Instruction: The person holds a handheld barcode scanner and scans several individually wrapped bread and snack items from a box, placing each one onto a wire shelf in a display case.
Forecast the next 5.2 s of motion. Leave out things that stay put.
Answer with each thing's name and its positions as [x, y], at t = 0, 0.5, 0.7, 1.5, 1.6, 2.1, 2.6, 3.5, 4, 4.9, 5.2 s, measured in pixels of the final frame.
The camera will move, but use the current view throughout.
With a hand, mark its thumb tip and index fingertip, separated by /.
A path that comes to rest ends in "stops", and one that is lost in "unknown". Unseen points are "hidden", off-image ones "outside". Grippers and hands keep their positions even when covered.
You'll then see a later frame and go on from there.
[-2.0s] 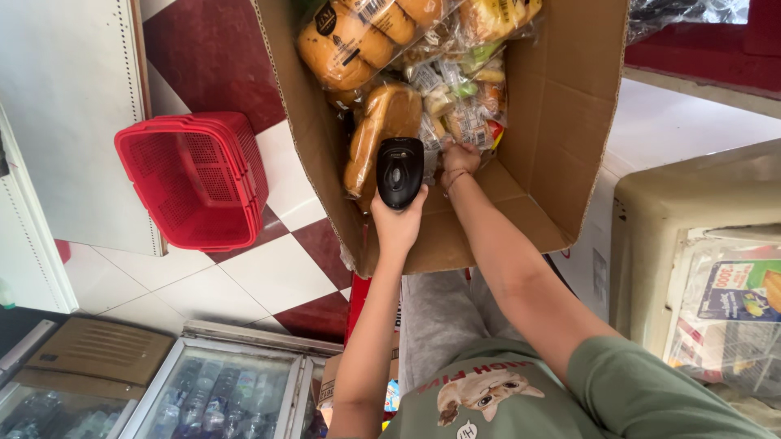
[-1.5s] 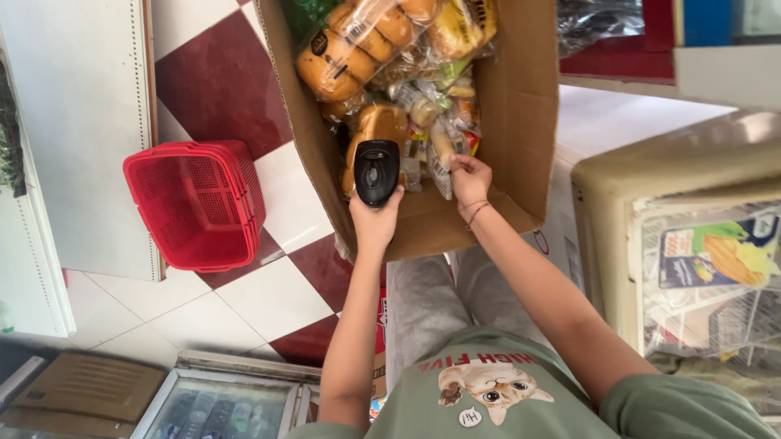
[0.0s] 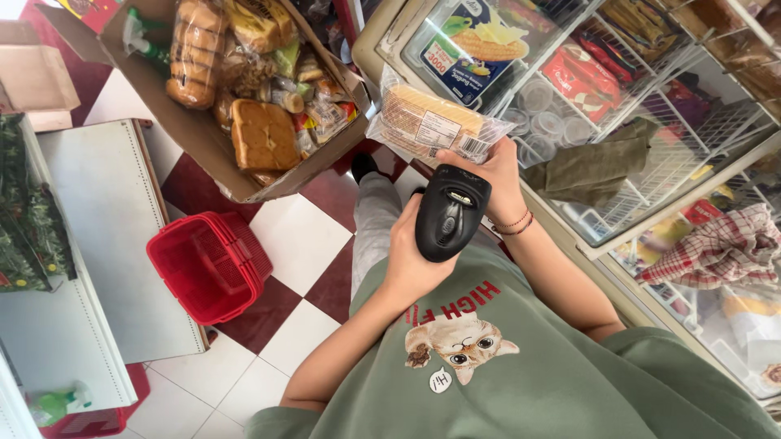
black handheld barcode scanner: [450, 212] [417, 206] [374, 171] [420, 120] [432, 115] outside outside outside outside outside outside
orange Aoka wrapped bread roll: [433, 126] [443, 122] [446, 144] [496, 128] [513, 117] outside outside outside outside outside outside
left hand: [459, 234]/[451, 205] [449, 227]/[414, 192] [416, 199]/[409, 159] [450, 165]/[453, 107] [457, 164]/[463, 107] [487, 42]/outside outside outside outside outside [490, 30]/outside
right hand: [441, 153]/[449, 128] [452, 158]/[473, 112] [472, 174]/[473, 155] [569, 184]/[555, 146] [530, 178]/[553, 130] [575, 43]/[633, 19] outside outside outside outside [497, 3]/outside

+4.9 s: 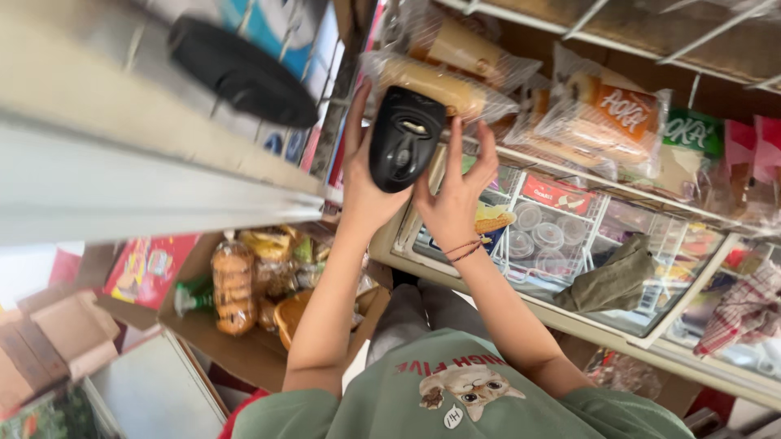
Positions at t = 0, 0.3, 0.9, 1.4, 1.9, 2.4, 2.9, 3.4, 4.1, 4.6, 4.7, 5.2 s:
black handheld barcode scanner: [405, 138] [401, 215] [291, 342] [303, 295] [322, 286] [317, 288] [263, 306] [211, 334] [274, 311] [215, 324] [230, 319] [288, 309]
orange Aoka wrapped bread roll: [437, 88] [383, 136] stops
orange Aoka wrapped bread roll: hidden hidden hidden hidden [364, 275] [361, 264] [301, 274] [238, 283] [258, 264] [257, 287] [262, 287] [309, 271]
left hand: [423, 156]/[394, 98] [411, 238]/[383, 199] [309, 343]/[293, 341] [315, 301]/[305, 303] [332, 292]/[324, 293] [328, 294]/[320, 293] [279, 306]/[256, 306] [233, 330]/[194, 332] [295, 313]/[278, 307] [227, 338]/[237, 300] [244, 340]/[247, 299] [312, 332]/[306, 289]
right hand: [425, 173]/[457, 120] [413, 209]/[444, 162] [329, 308]/[317, 295] [345, 273]/[351, 272] [366, 282]/[365, 287] [369, 265]/[369, 268] [322, 263]/[313, 260] [274, 281]/[273, 254] [286, 276]/[293, 262] [306, 292]/[309, 294] [310, 299]/[314, 300] [335, 299]/[336, 264]

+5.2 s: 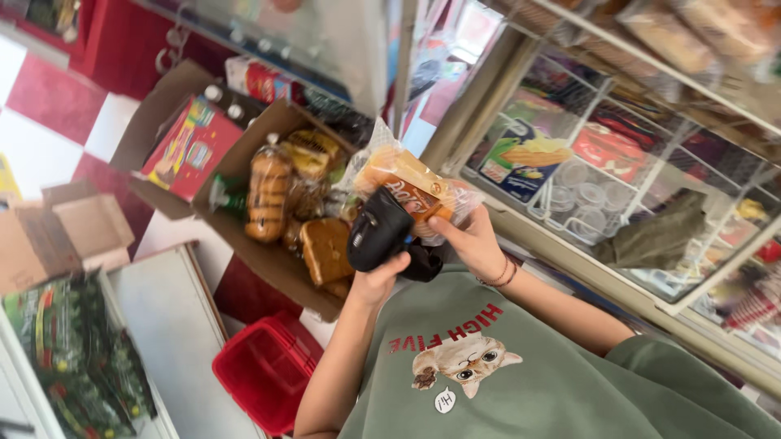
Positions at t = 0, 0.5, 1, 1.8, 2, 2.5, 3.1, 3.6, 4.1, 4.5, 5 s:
black handheld barcode scanner: [379, 228] [474, 186] [627, 148] outside hidden hidden hidden hidden hidden hidden [574, 177]
orange Aoka wrapped bread roll: [409, 189] [577, 161] [720, 119] outside hidden hidden hidden hidden hidden hidden hidden
left hand: [407, 257]/[400, 209] [501, 226]/[503, 176] [644, 195]/[644, 100] outside unknown
right hand: [434, 224]/[438, 187] [598, 194]/[618, 165] [724, 161]/[760, 134] outside unknown

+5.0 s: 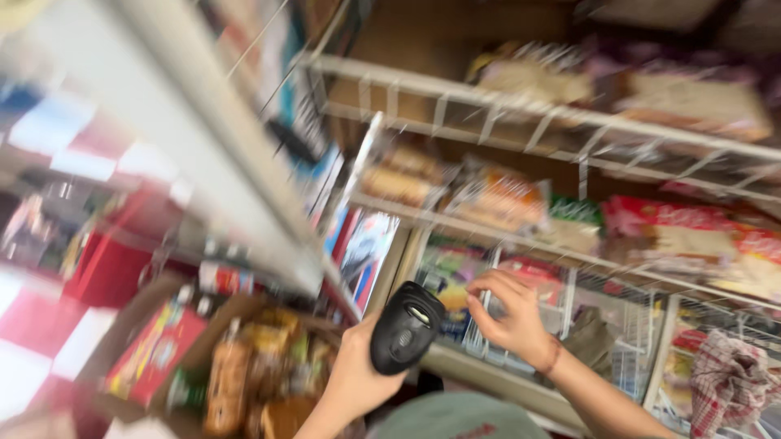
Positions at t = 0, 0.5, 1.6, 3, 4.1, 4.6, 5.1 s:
black handheld barcode scanner: [405, 327] [298, 406] [299, 367] [263, 398] [268, 389] [255, 387] [260, 392]
square golden bread in clear wrap: [288, 417] [288, 417] [285, 343] [224, 323] stops
long bag of golden buns: [228, 388] [228, 388] [228, 388] [183, 335] [158, 317] [188, 336] [178, 338]
left hand: [413, 355]/[413, 323] [312, 414]/[299, 407] [309, 376]/[308, 372] [281, 399]/[278, 389] [271, 402]/[265, 393] [265, 394]/[259, 390] [269, 399]/[264, 395]
right hand: [468, 297]/[471, 291] [337, 356]/[337, 353] [320, 352]/[322, 348] [238, 356]/[270, 339] [242, 342]/[271, 329] [306, 388]/[299, 350] [294, 339]/[308, 336]

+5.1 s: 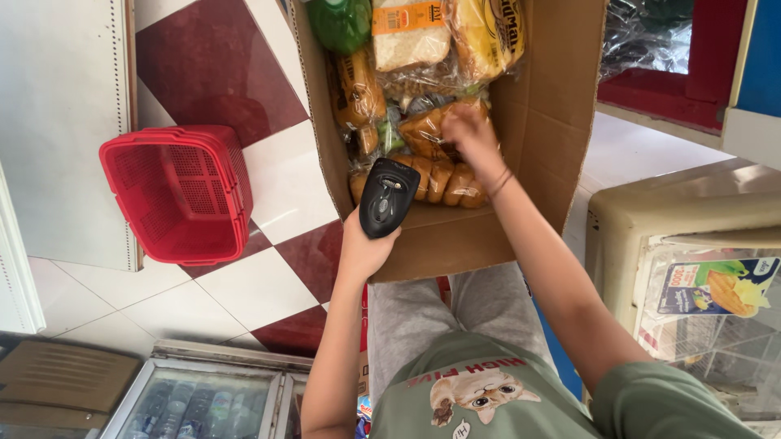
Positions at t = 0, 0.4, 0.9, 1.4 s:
black handheld barcode scanner: [387, 198] [368, 189] [376, 196] [380, 204]
yellow BreadMart bread bag: [488, 34] [465, 35] [477, 105] [460, 161]
right hand: [446, 120]/[451, 106] [490, 50]/[459, 80] [483, 135]/[479, 128] [488, 178]/[525, 145]

